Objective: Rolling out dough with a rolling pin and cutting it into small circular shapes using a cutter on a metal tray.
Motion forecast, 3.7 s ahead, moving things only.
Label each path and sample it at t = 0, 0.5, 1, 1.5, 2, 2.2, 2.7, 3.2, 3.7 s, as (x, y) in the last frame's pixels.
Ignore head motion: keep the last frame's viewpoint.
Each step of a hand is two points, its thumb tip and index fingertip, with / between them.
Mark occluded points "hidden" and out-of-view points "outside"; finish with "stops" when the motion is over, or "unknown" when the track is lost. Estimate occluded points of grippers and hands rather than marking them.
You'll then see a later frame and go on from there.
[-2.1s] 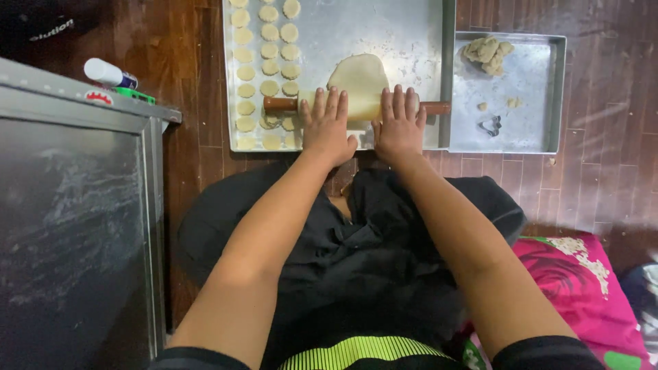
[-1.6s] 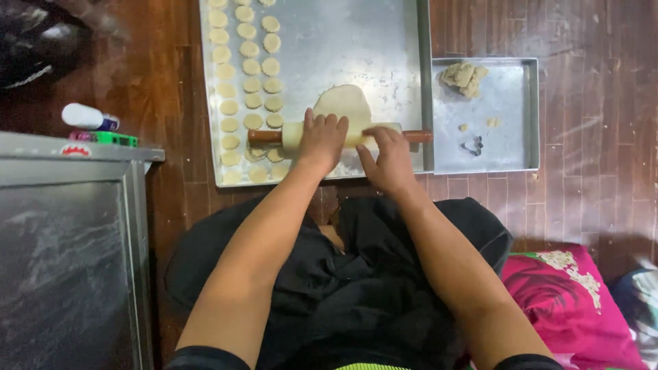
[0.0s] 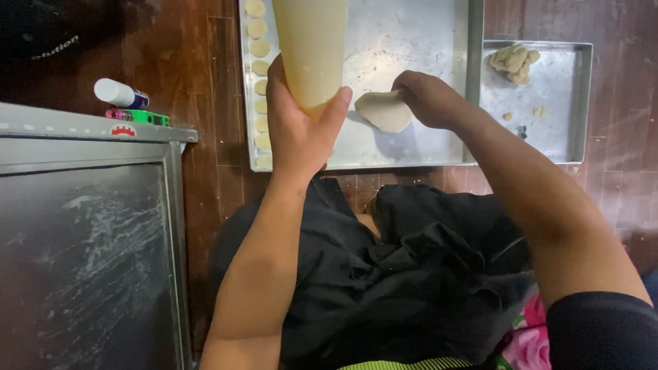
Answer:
cream rolling pin with wooden handles: (311, 53) (312, 57) (366, 108) (373, 123) (373, 129) (378, 129) (373, 126) (372, 118) (377, 110)
left hand: (343, 96)/(302, 53) (339, 94)/(299, 56) (361, 131)/(357, 92) (365, 146)/(365, 107) (305, 144)/(299, 122) (309, 134)/(306, 120) (302, 110)/(300, 108) (297, 94)/(300, 96) (294, 85)/(297, 82)
right hand: (405, 95)/(398, 93) (393, 126)/(382, 117) (423, 122)/(448, 80) (408, 146)/(410, 107) (428, 148)/(432, 111) (433, 146)/(436, 111) (425, 115)/(435, 112) (424, 102)/(436, 103) (437, 86)/(439, 90)

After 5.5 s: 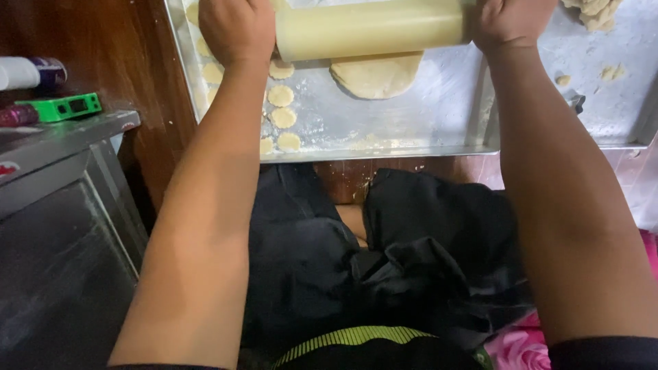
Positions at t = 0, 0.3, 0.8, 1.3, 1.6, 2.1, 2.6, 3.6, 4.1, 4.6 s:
cream rolling pin with wooden handles: (374, 28) (368, 57) (373, 71) (372, 78) (372, 81) (371, 85) (371, 66) (371, 21) (374, 5) (373, 11)
left hand: outside (252, 15)/(252, 3) (269, 55)/(268, 53) (269, 109)/(270, 72) (283, 111)/(270, 62) (292, 112)/(270, 66) (256, 83)/(260, 56) (252, 42)/(252, 13) (249, 40)/(260, 21) (251, 47)/outside
right hand: outside (458, 22)/(460, 26) (427, 83)/(464, 39) (445, 114)/(464, 41) (445, 116)/(467, 46) (436, 115)/(464, 55) (472, 77)/(470, 54) (485, 26)/(483, 3) unknown

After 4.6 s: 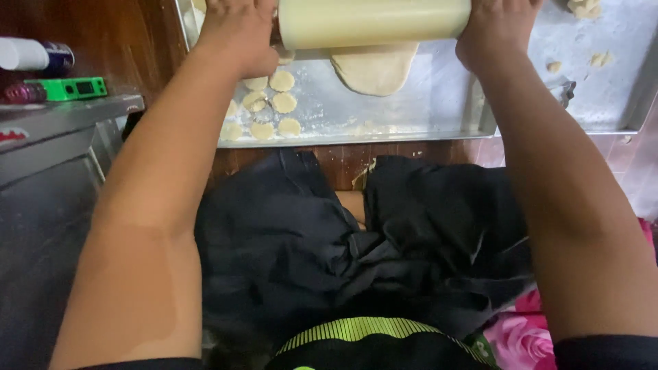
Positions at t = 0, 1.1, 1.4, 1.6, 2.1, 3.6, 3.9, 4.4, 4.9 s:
cream rolling pin with wooden handles: (373, 21) (367, 65) (370, 41) (373, 32) (365, 57) outside (369, 1) (375, 23) (371, 47)
left hand: (259, 53)/(266, 8) (265, 79)/(264, 42) (265, 52)/(264, 16) (274, 58)/(267, 10) (273, 90)/(264, 27) (262, 15)/outside (269, 31)/outside (270, 69)/outside (274, 90)/(267, 27)

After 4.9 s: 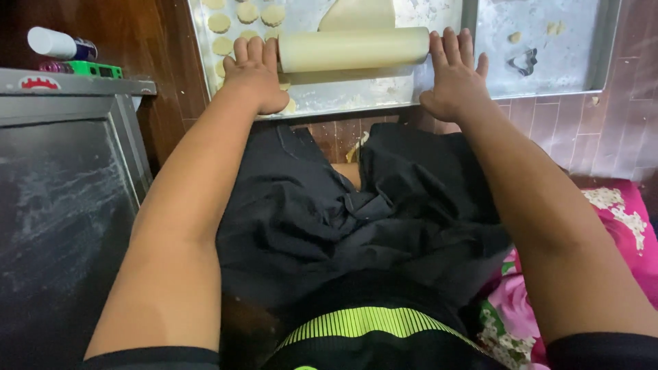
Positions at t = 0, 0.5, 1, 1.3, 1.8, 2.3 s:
cream rolling pin with wooden handles: (354, 49) (354, 59) (356, 61) (355, 46) (354, 25) (355, 7)
left hand: (273, 93)/(266, 41) (278, 98)/(266, 55) (281, 84)/(268, 45) (272, 71)/(270, 43) (261, 44)/(265, 10) (267, 33)/outside
right hand: (433, 97)/(439, 33) (429, 103)/(439, 41) (420, 83)/(437, 31) (441, 46)/(436, 30) (432, 9)/(433, 2) (432, 6)/outside

